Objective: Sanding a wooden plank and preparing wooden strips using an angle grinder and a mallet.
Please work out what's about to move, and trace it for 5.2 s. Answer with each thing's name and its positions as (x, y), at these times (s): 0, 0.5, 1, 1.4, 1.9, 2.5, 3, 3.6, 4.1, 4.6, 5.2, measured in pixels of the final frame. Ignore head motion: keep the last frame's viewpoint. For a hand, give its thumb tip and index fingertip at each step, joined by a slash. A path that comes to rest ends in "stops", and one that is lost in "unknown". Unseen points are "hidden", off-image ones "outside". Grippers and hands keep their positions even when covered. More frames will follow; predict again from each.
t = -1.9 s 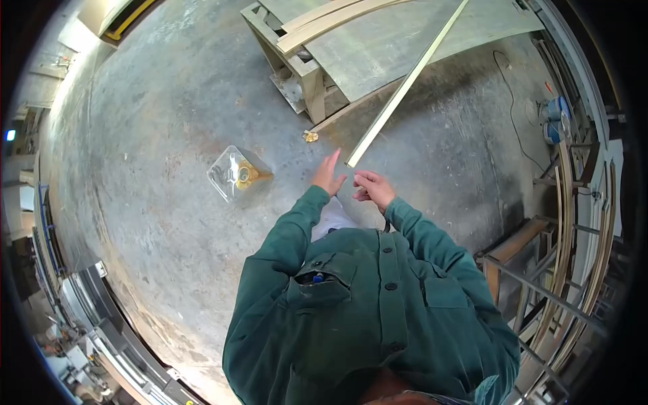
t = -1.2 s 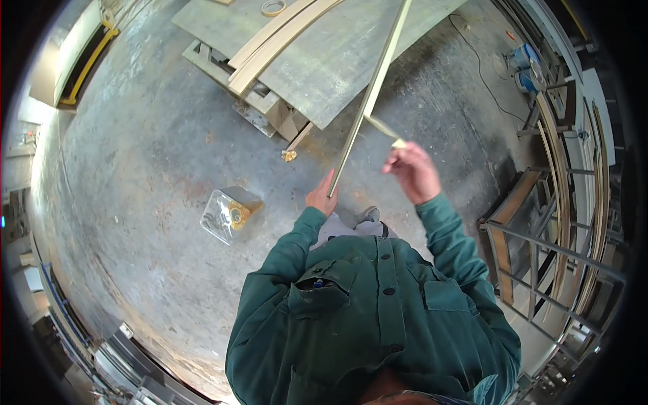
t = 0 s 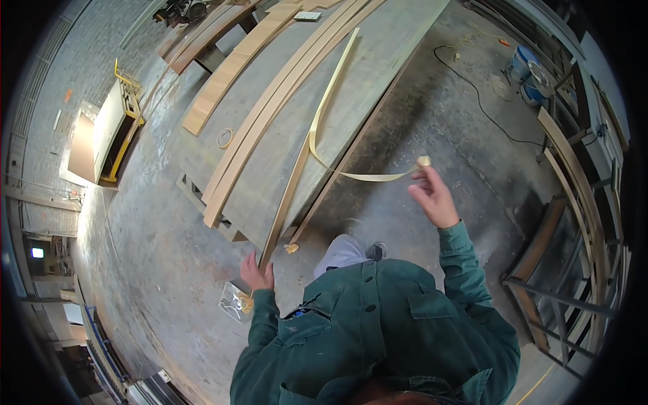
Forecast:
narrow wooden plank: (305, 153) (313, 158) (322, 174) (328, 162) (316, 145) (302, 115) (302, 115) (302, 115) hidden hidden hidden
strip of pale yellow masking tape: (315, 152) (316, 141) (334, 128) (352, 62) (454, 33) (455, 64) (468, 36) (477, 29) (467, 27) (483, 37) (482, 44)
left hand: (270, 264)/(253, 251) (306, 182)/(296, 166) (310, 177)/(305, 172) (308, 182)/(303, 177) (324, 126)/(314, 112) (466, 50)/(469, 46) (469, 11)/(471, 12) (474, 16)/(476, 13) (474, 7)/(474, 7) (481, 25)/(482, 25) (488, 30)/(487, 30)
right hand: (412, 189)/(418, 163) (358, 172)/(359, 154) (318, 151)/(320, 158) (384, 15)/(380, 16) (466, 11)/(460, 9) (471, 52)/(472, 53) (469, 18)/(473, 17) (482, 5)/(483, 8) (487, 17)/(482, 21) (496, 19)/(498, 21) (489, 27)/(486, 34)

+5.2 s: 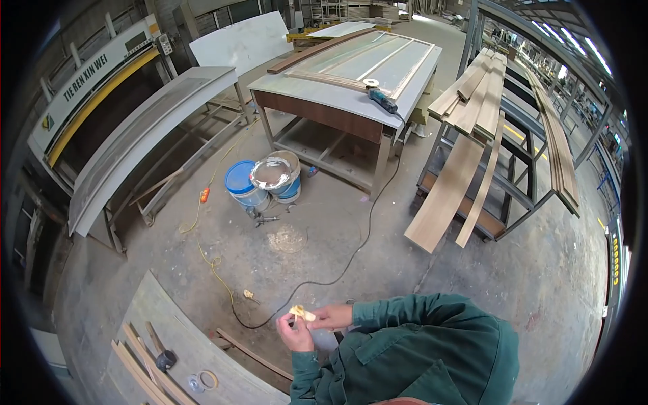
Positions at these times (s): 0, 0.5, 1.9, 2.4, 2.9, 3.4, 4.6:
strip of pale yellow masking tape: (302, 314) (314, 284) (225, 213) (188, 182) (185, 184) (172, 184) (105, 250)
left hand: (300, 317)/(295, 316) (311, 290)/(307, 285) (229, 219)/(222, 204) (193, 191)/(189, 193) (178, 187)/(184, 187) (169, 188)/(170, 192) (105, 253)/(110, 256)
right hand: (310, 327)/(309, 324) (312, 276)/(310, 270) (229, 214)/(225, 194) (198, 174)/(197, 174) (195, 179)/(192, 177) (171, 182)/(167, 179) (103, 246)/(99, 248)

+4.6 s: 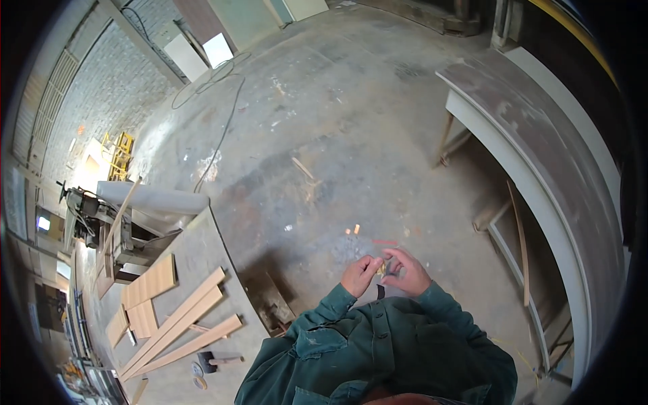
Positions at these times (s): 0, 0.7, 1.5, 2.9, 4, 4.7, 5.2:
strip of pale yellow masking tape: (382, 269) (330, 156) (307, 108) hidden hidden hidden hidden
left hand: (378, 262)/(377, 267) (332, 157)/(331, 152) (299, 120)/(296, 129) (395, 175)/(390, 192) (440, 239)/(440, 247) (441, 235)/(440, 243) (462, 252)/(460, 260)
right hand: (384, 277)/(386, 254) (333, 150)/(336, 153) (306, 110)/(309, 110) (330, 181)/(322, 199) (132, 72)/(196, 120) outside unknown

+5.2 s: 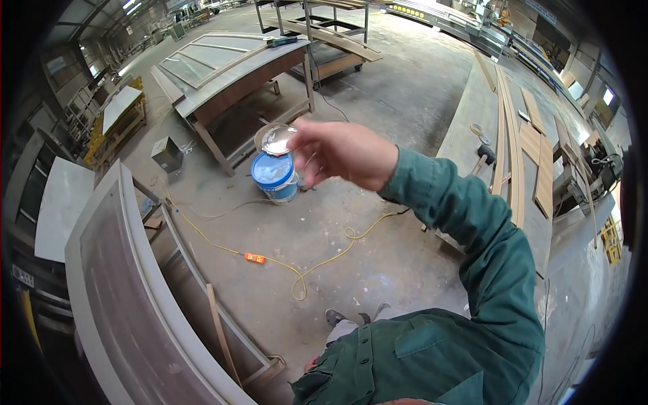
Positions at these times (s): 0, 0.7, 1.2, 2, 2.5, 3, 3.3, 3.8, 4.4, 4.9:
left hand: (305, 341)/(302, 333) (272, 298)/(271, 291) (283, 252)/(282, 248) (330, 122)/(329, 123) (365, 113)/(363, 116) (396, 97)/(395, 100) (423, 78)/(424, 79) (401, 99)/(397, 103) (437, 75)/(438, 77) (468, 73)/(472, 77)
right hand: (302, 123)/(294, 154) (327, 64)/(311, 85) (364, 31)/(355, 36) (391, 105)/(393, 109) (432, 78)/(434, 81) (463, 81)/(464, 84) (471, 86)/(472, 89) (470, 93)/(475, 94) (477, 94)/(478, 95) (476, 74)/(477, 75)

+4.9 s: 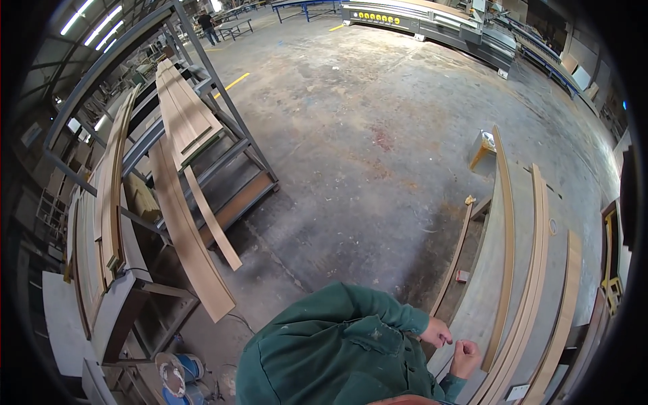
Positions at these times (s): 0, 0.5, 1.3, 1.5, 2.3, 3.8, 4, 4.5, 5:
narrow wooden plank: (508, 243) (508, 243) (508, 243) (508, 243) (508, 243) (498, 214) (500, 224) (510, 251) (511, 248)
thin flexible wooden edging strip: (452, 349) (450, 369) (450, 379) (462, 362) (424, 262) (534, 198) (539, 216) (536, 233) (534, 229)
left hand: (438, 347)/(449, 342) (439, 376)/(445, 377) (449, 376)/(450, 378) (472, 335)/(468, 338) (405, 201)/(412, 195) (497, 197)/(503, 199) (500, 207)/(503, 210) (512, 241)/(513, 245) (511, 240)/(513, 247)
right hand: (460, 343)/(462, 345) (460, 358)/(463, 358) (480, 367)/(495, 354) (476, 365)/(483, 352) (424, 309)/(429, 306) (529, 210)/(532, 213) (528, 219)/(531, 222) (529, 239)/(531, 241) (531, 239)/(531, 241)

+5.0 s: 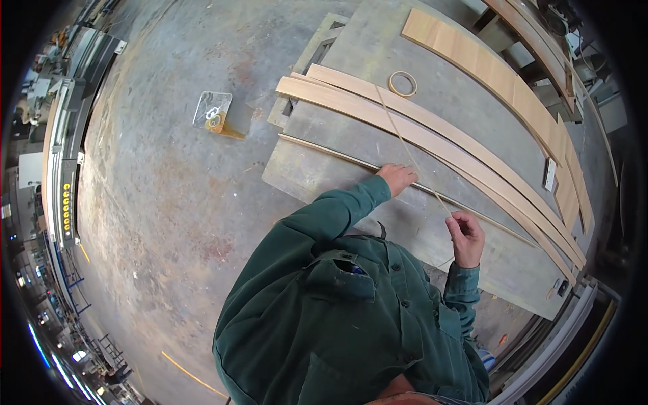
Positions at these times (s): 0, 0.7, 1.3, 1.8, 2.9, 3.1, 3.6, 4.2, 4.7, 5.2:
narrow wooden plank: (417, 186) (392, 174) stops
thin flexible wooden edging strip: (427, 182) (386, 178) (379, 143) (370, 165) (363, 162) stops
left hand: (405, 183)/(415, 179) (305, 113)/(318, 101) (256, 105)/(266, 96) (289, 132)/(288, 133) (289, 132)/(286, 135) stops
right hand: (449, 221)/(452, 217) (421, 208)/(424, 205) (449, 181)/(450, 177) (403, 183)/(404, 187) (398, 175)/(399, 171) (399, 175)/(399, 171) (399, 174)/(400, 170) (397, 177)/(397, 174) stops

